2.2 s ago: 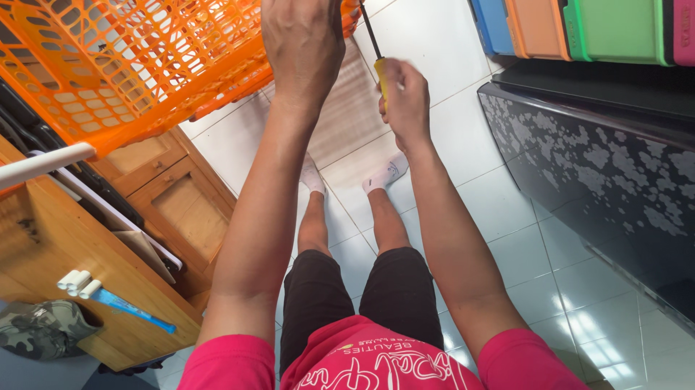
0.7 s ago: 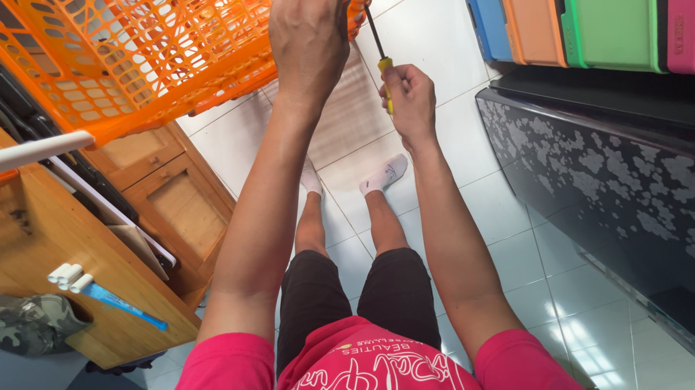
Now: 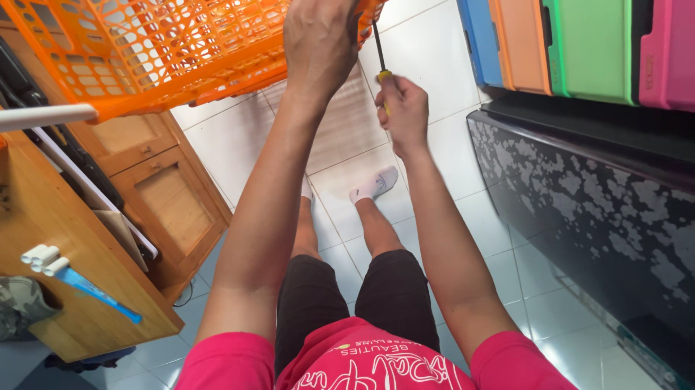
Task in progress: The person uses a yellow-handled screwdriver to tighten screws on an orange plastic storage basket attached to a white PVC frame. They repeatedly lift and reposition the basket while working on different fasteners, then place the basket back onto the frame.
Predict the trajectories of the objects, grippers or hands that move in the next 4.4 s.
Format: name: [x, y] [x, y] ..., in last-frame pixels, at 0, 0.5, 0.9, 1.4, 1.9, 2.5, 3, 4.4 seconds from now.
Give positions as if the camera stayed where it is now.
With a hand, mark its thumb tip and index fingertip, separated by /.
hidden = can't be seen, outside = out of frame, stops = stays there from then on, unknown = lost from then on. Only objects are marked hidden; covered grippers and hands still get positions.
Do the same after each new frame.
yellow-handled screwdriver: [384, 75] [387, 78] [372, 147] [196, 192] [100, 238] [81, 249] [71, 221] [71, 221]
orange basket rack with white PVC frame: [185, 49] [194, 58] [243, 43] stops
left hand: [357, 13]/outside [341, 10]/outside [347, 74]/[346, 46] [189, 194]/[191, 190] [90, 233]/[82, 246] [79, 241]/[54, 260] [135, 86]/[111, 38] [267, 178]/[266, 169]
right hand: [387, 78]/[380, 82] [390, 77]/[376, 84] [365, 120]/[368, 109] [192, 210]/[190, 195] [119, 248]/[104, 240] [128, 240]/[118, 232] [187, 136]/[205, 124] [381, 115]/[381, 101]

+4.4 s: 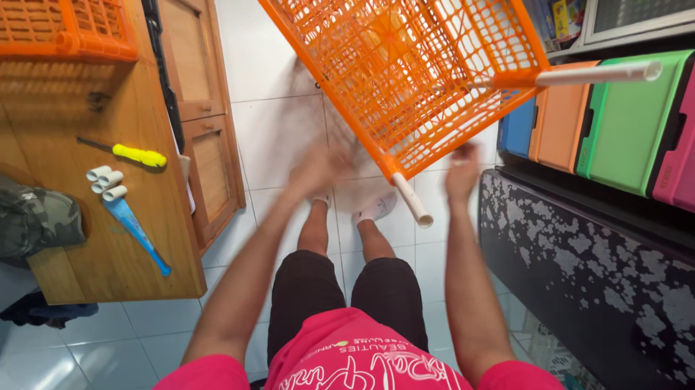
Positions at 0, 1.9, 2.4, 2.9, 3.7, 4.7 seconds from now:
orange basket rack with white PVC frame: [402, 76] [384, 119] [376, 114] [376, 125] stops
right hand: [456, 150]/[460, 138] [472, 120]/[453, 124] [504, 128]/[481, 133] [549, 103]/[521, 109] [542, 97]/[515, 103] [534, 105]/[516, 111]

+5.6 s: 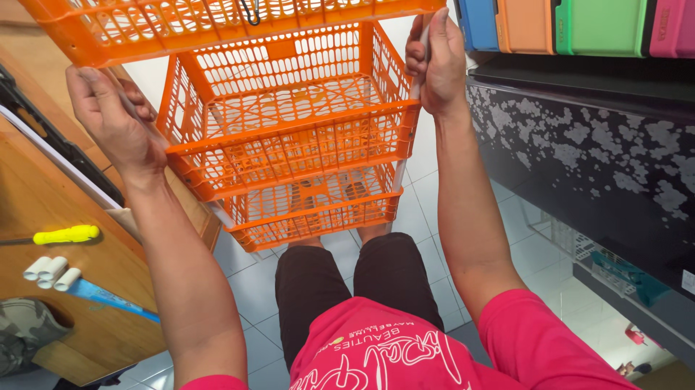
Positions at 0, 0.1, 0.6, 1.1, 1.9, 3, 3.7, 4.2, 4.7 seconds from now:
orange basket rack with white PVC frame: [288, 114] [288, 113] [284, 116] [290, 115] [286, 115] [301, 69] [320, 34] [307, 23] [307, 23]
left hand: [84, 69]/[110, 89] [85, 68]/[111, 87] [86, 69]/[107, 83] [87, 74]/[109, 86] [86, 83]/[116, 104] [140, 117]/[125, 102] [210, 148]/[197, 143] [218, 183]/[205, 176] [119, 299]/[116, 295]
right hand: [445, 10]/[416, 29] [445, 10]/[416, 29] [450, 9]/[414, 31] [449, 7]/[413, 28] [444, 3]/[413, 21] [413, 17]/outside [408, 51]/[412, 39] [373, 100]/[395, 68] [179, 276]/[175, 268]

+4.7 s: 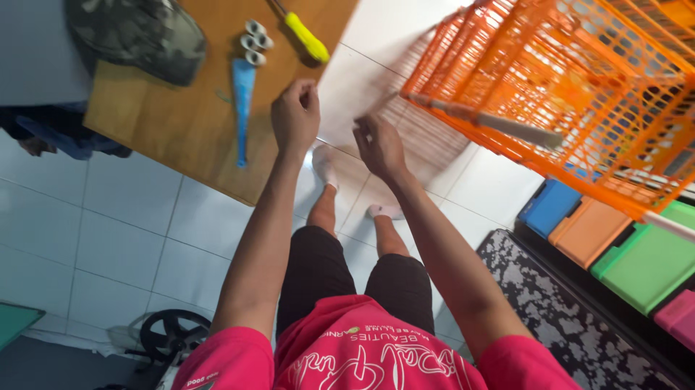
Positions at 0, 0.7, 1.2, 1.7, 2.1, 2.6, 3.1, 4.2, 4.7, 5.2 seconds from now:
yellow-handled screwdriver: [296, 26] [294, 14] [297, 23] [303, 38] [354, 99] [450, 227] [521, 268] [542, 242] [551, 230] [554, 227]
left hand: [314, 86]/[312, 81] outside outside outside [332, 35]/[335, 45] [474, 192]/[475, 188] [563, 243]/[564, 243] [598, 222]/[591, 223] [584, 204]/[584, 205] [588, 201]/[588, 202]
right hand: [355, 128]/[358, 120] [296, 24]/outside [300, 32]/[300, 7] [307, 46]/[310, 25] [360, 114]/[367, 92] [470, 248]/[476, 233] [546, 289]/[555, 282] [574, 262]/[570, 254] [583, 252]/[577, 244] [580, 247]/[579, 248]

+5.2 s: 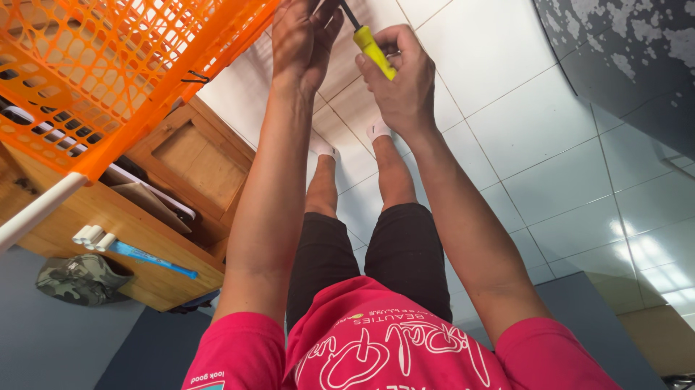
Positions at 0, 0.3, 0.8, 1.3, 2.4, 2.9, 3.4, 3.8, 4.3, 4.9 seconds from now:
yellow-handled screwdriver: [365, 39] [360, 34] [361, 28] [359, 35] [379, 18] [383, 19] [389, 14] [380, 18] [382, 8] [385, 6]
orange basket rack with white PVC frame: [109, 65] [109, 65] [109, 65] [109, 65] [109, 65] [111, 59] [114, 52] [104, 43] [107, 22] [116, 26]
right hand: [361, 56]/[373, 46] [359, 55]/[373, 43] [367, 41]/[369, 46] [371, 32]/[361, 53] [378, 33]/[382, 19] [382, 34]/[386, 20] [383, 41]/[395, 10] [390, 21]/[377, 25] [392, 22]/[395, 19] [399, 13]/[389, 25]

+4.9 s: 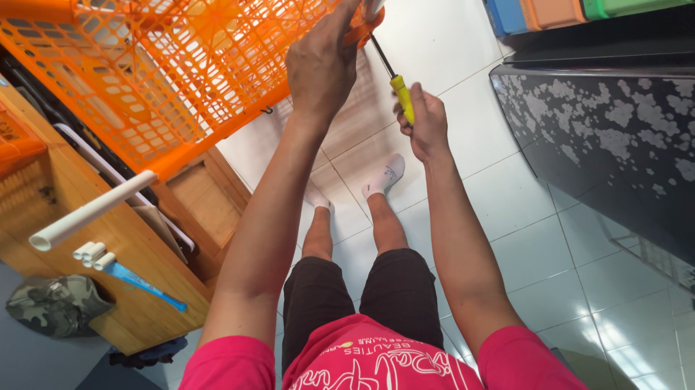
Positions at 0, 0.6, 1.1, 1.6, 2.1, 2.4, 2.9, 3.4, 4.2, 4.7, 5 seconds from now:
yellow-handled screwdriver: [399, 85] [397, 85] [393, 83] [395, 83] [390, 85] [388, 89] [300, 161] [185, 234] [133, 226] [125, 233] [146, 242]
orange basket rack with white PVC frame: [190, 70] [195, 79] [198, 85] [207, 78] [228, 77] [244, 74] [298, 23] stops
left hand: [352, 37]/outside [350, 38]/outside [349, 37]/outside [349, 33]/outside [346, 37]/outside [343, 41]/outside [305, 199]/[304, 180] [113, 240]/[109, 236] [107, 218]/[101, 218] [93, 229]/[93, 224] [122, 227]/[126, 223]
right hand: [409, 90]/[399, 98] [415, 83]/[398, 100] [396, 86]/[399, 90] [404, 81]/[395, 91] [390, 87]/[389, 90] [385, 96]/[386, 85] [320, 188]/[317, 176] [183, 242]/[184, 231] [130, 233]/[132, 224] [125, 240]/[115, 228] [147, 248]/[131, 235]

